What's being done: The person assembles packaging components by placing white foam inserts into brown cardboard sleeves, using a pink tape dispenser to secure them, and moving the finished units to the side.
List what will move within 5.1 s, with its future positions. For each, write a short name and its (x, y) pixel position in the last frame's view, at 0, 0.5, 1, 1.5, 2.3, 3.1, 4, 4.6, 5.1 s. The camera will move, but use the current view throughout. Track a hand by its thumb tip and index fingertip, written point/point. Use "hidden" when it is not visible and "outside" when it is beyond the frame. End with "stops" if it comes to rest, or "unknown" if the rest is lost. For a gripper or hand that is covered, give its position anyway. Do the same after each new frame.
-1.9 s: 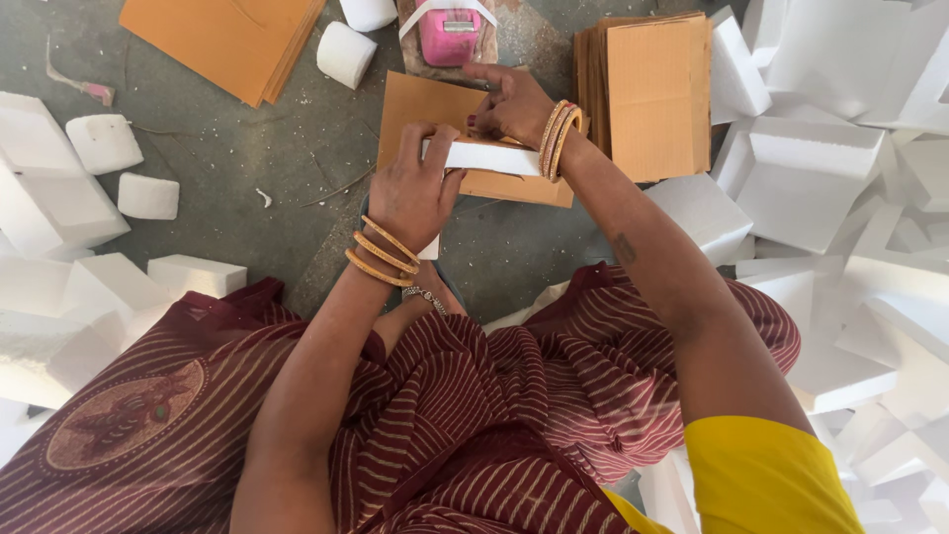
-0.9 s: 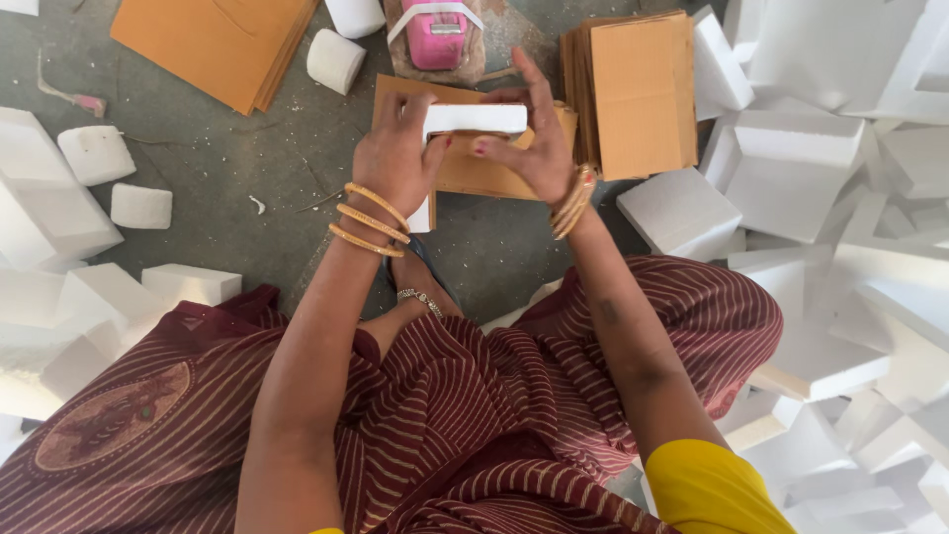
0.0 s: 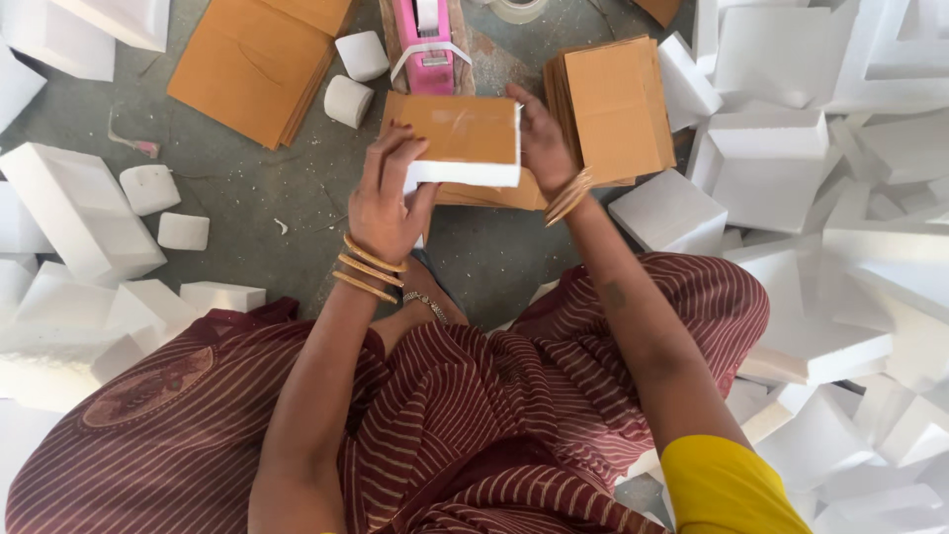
foam corner with taped cardboard: (457, 141) (511, 173) (504, 177) (491, 179) (530, 209) hidden hidden hidden hidden
white foam corner insert: hidden hidden hidden hidden outside outside outside outside (903, 102)
left hand: (434, 179)/(419, 144) (475, 226)/(469, 199) (516, 196)/(446, 102) (463, 145)/(441, 99) (414, 144)/(412, 141) (435, 180)/(419, 166) (433, 183)/(420, 172) (430, 184)/(418, 171) (430, 194)/(420, 182)
right hand: (503, 131)/(511, 91) (563, 155)/(541, 138) (543, 168)/(531, 138) (528, 166)/(516, 144) (529, 200)/(535, 151) outside (846, 176)/(925, 138) (887, 162)/outside (898, 127)/outside

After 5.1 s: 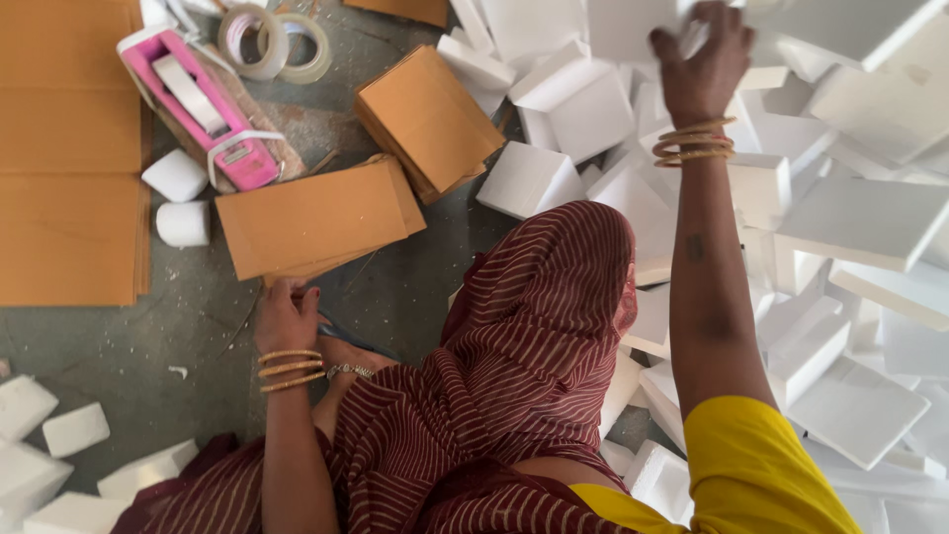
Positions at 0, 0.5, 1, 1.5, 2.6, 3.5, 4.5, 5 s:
white foam corner insert: (641, 30) (355, 168) (325, 210) (336, 216) (309, 234) (294, 243) (296, 243) (302, 241)
long brown cardboard sheet: (311, 221) (311, 221) (296, 239) (302, 240) hidden hidden hidden hidden
folded brown cardboard sheet: (430, 117) (430, 117) (430, 117) (430, 117) (430, 117) (430, 117) (416, 116) (408, 111)
left hand: (315, 292)/(300, 287) (279, 287)/(256, 284) (266, 269)/(244, 272) (294, 252)/(300, 262) (300, 299)/(271, 296) (254, 273)/(218, 251) (281, 237)/(253, 211) (282, 236)/(252, 210)
right hand: (659, 43)/(692, 19) (385, 200)/(393, 185) (334, 265)/(369, 235) (336, 278)/(367, 246) (366, 247)/(361, 164) (357, 244)/(359, 238) (416, 163)/(449, 90) (409, 157)/(437, 73)

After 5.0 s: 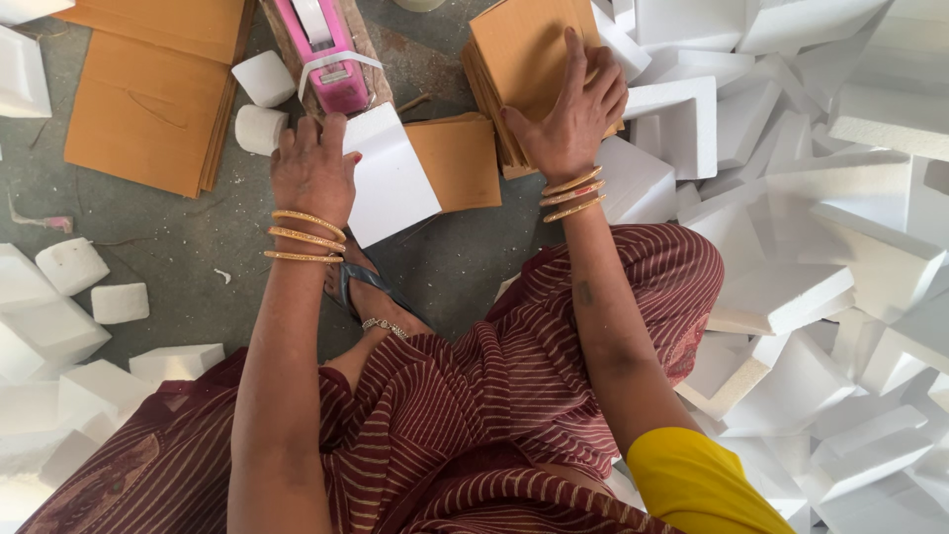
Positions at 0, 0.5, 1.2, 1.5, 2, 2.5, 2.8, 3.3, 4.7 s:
white foam corner insert: (383, 172) (382, 173) (381, 174) (375, 178) (355, 131) (379, 123) (380, 125) (387, 129) (377, 138)
folded brown cardboard sheet: (534, 67) (504, 67) (507, 108) (407, 165) (385, 180) (386, 188) stops
left hand: (359, 160)/(339, 124) (358, 160)/(337, 126) (358, 162)/(337, 128) (360, 151)/(342, 127) (361, 144)/(343, 126) (354, 119)/(351, 119) (381, 175)/(347, 127) (371, 165)/(349, 132) (355, 170)/(319, 140)
right hand: (509, 116)/(575, 33) (479, 127)/(535, 44) (594, 128)/(539, 90) (403, 228)/(424, 137) (396, 204)/(418, 145) (393, 184)/(400, 145) (394, 174)/(422, 132) (390, 171)/(395, 68) (391, 171)/(400, 131)

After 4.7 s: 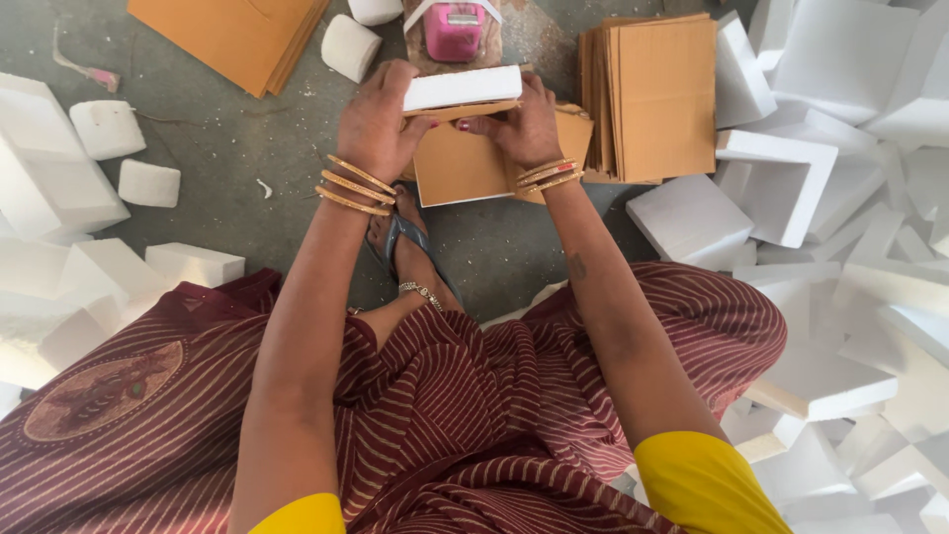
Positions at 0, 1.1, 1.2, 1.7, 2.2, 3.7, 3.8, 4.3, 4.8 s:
white foam corner insert: (463, 92) (464, 92) (464, 90) (468, 90) (469, 87) stops
folded brown cardboard sheet: (461, 148) (462, 152) (458, 150) (457, 148) (458, 147) (448, 142) (442, 145) (453, 148) (459, 153)
left hand: (432, 119)/(409, 75) (429, 123)/(409, 74) (422, 122)/(408, 73) (439, 117)/(419, 65) (439, 117)/(420, 70) (442, 107)/(427, 63) (443, 108)/(428, 63) (428, 106)/(429, 67) (457, 122)/(426, 62)
right hand: (461, 130)/(481, 91) (482, 120)/(497, 76) (484, 118)/(494, 73) (484, 122)/(482, 84) outside/(473, 3) (461, 158)/(456, 155) (463, 151)/(460, 148) (460, 115)/(497, 116) (459, 120)/(479, 86)

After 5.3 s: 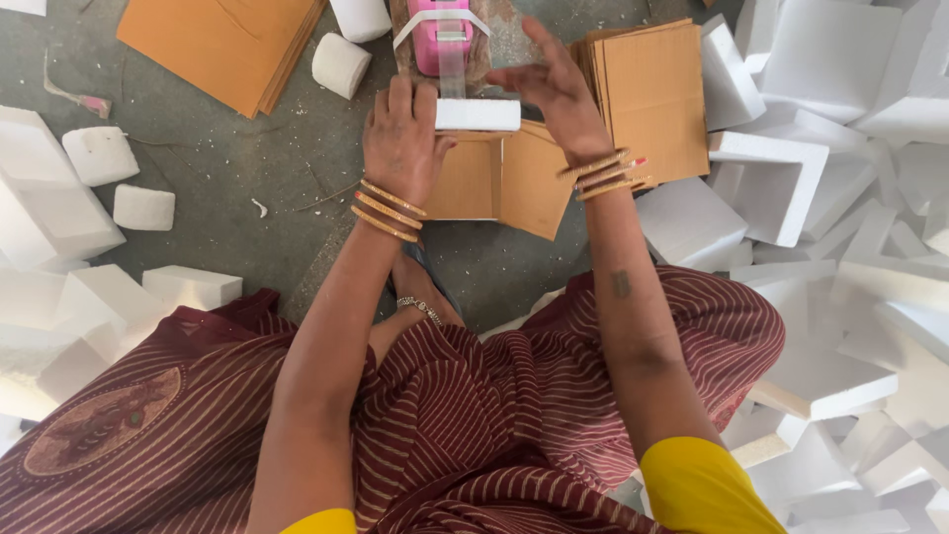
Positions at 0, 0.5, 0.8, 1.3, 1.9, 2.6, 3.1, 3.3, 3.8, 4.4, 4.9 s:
white foam corner insert: (473, 116) (475, 124) (477, 124) (475, 107) (473, 144) (474, 152) (475, 139) (477, 120) (480, 110) (418, 80) (457, 112)
folded brown cardboard sheet: (464, 172) (467, 174) (469, 175) (469, 168) (464, 189) (464, 193) (463, 188) (462, 177) (462, 174) (436, 145) (448, 169)
left hand: (454, 144)/(429, 89) (451, 146)/(433, 97) (453, 142)/(433, 93) (454, 138)/(436, 86) (447, 151)/(435, 118) (447, 149)/(436, 118) (454, 153)/(438, 110) (453, 144)/(436, 92) (428, 124)/(433, 76) (388, 133)/(338, 114) (486, 212)/(488, 216)
right hand: (516, 91)/(528, 28) (446, 57)/(460, 10) (444, 48)/(451, 3) (452, 69)/(453, 27) (451, 98)/(459, 53) (459, 121)/(487, 36) (475, 114)/(496, 59) (525, 97)/(534, 60) (454, 144)/(507, 78) (477, 156)/(524, 99) (489, 166)/(489, 107)

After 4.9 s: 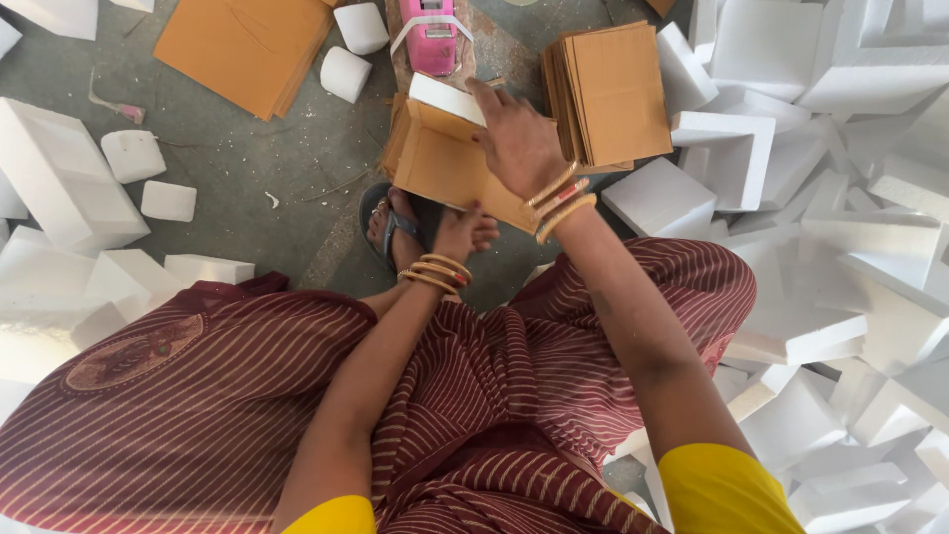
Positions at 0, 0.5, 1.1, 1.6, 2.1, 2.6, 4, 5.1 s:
white foam corner insert: (448, 104) (449, 86) (461, 88) (464, 78) (463, 70) (466, 71) (466, 101) (462, 134)
folded brown cardboard sheet: (442, 156) (459, 144) (460, 140) (462, 134) (451, 123) (458, 131) (464, 147) (462, 167)
left hand: (480, 203)/(483, 209) (444, 119)/(425, 49) (449, 117)/(432, 62) (447, 108)/(428, 60) (431, 102)/(426, 54) (427, 114)/(427, 63) (446, 124)/(432, 80) (430, 136)/(430, 104)
right hand: (474, 137)/(471, 83) (466, 109)/(449, 63) (501, 63)/(480, 30) (463, 29)/(460, 25) (457, 127)/(458, 124) (449, 104)/(496, 76) (439, 53)/(445, 20) (450, 126)/(465, 53)

